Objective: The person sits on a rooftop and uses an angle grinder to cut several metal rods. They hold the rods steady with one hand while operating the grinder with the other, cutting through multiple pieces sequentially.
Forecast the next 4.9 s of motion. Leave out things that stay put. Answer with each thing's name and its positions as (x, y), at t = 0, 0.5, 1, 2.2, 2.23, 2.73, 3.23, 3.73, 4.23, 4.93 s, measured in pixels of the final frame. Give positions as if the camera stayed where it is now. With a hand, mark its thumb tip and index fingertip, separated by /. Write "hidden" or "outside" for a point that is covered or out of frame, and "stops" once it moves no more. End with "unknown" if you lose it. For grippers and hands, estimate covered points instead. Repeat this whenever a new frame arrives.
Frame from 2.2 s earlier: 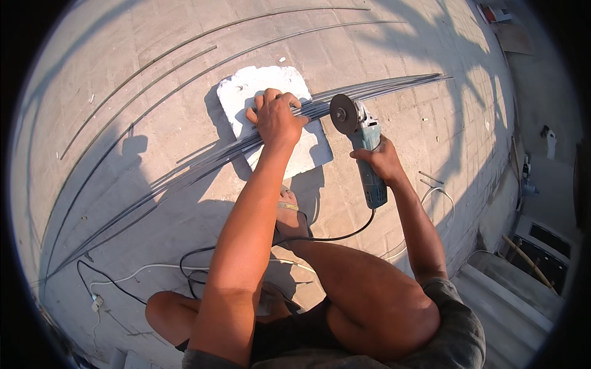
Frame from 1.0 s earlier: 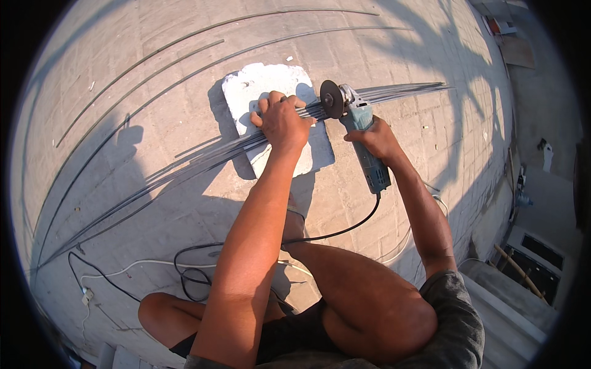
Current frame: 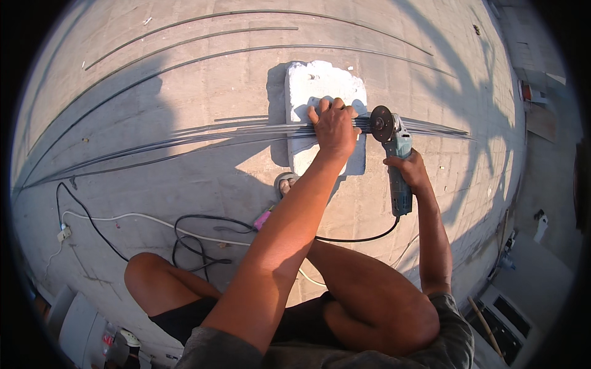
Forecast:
teal angle grinder: (396, 153) (396, 158) (394, 163) (392, 159) (392, 159) (392, 165) stops
right hand: (388, 161)/(392, 156) (387, 166)/(392, 161) (384, 171)/(391, 165) (383, 168)/(390, 161) (383, 168)/(390, 161) (383, 174)/(390, 166) stops

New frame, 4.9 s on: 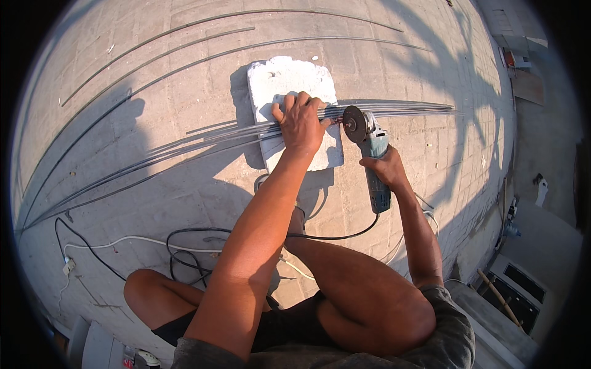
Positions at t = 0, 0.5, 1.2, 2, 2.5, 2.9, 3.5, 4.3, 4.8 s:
teal angle grinder: (373, 151) (373, 144) (372, 140) (373, 137) (372, 133) (373, 139) (374, 145) (374, 152) (373, 152)
right hand: (363, 162)/(371, 152) (363, 155)/(371, 147) (362, 150)/(369, 143) (362, 147)/(367, 141) (361, 144)/(367, 137) (363, 150)/(368, 143) (365, 155)/(370, 149) (365, 164)/(371, 156) (364, 163)/(370, 155)

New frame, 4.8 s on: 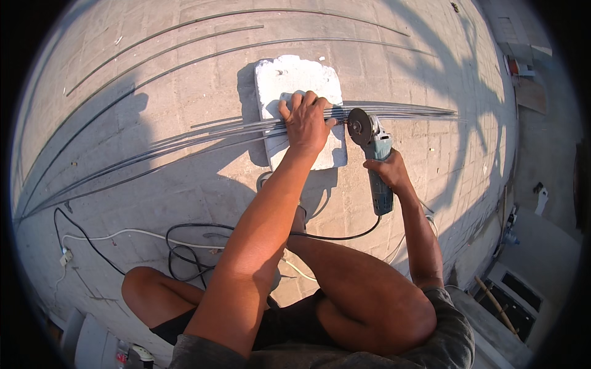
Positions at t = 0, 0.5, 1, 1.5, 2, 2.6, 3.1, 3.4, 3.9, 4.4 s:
teal angle grinder: (376, 154) (377, 153) (377, 153) (378, 152) (378, 149) (376, 154) (377, 144) (377, 141) stops
right hand: (367, 164)/(373, 157) (367, 163)/(374, 155) (368, 163)/(374, 155) (368, 162)/(375, 154) (368, 160)/(374, 153) (366, 164)/(373, 157) (367, 154)/(373, 150) (366, 150)/(372, 145) stops

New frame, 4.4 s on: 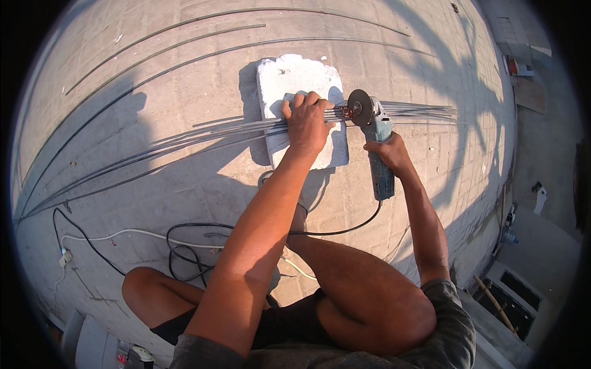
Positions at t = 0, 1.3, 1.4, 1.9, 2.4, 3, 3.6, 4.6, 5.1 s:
teal angle grinder: (377, 137) (379, 148) (379, 149) (378, 145) (377, 143) (378, 150) (377, 142) (378, 137) (378, 135)
right hand: (367, 146)/(372, 142) (370, 159)/(376, 153) (370, 160)/(376, 154) (369, 157)/(374, 150) (368, 154)/(373, 148) (368, 161)/(374, 154) (368, 153)/(373, 147) (367, 147)/(372, 142) (368, 145)/(373, 141)

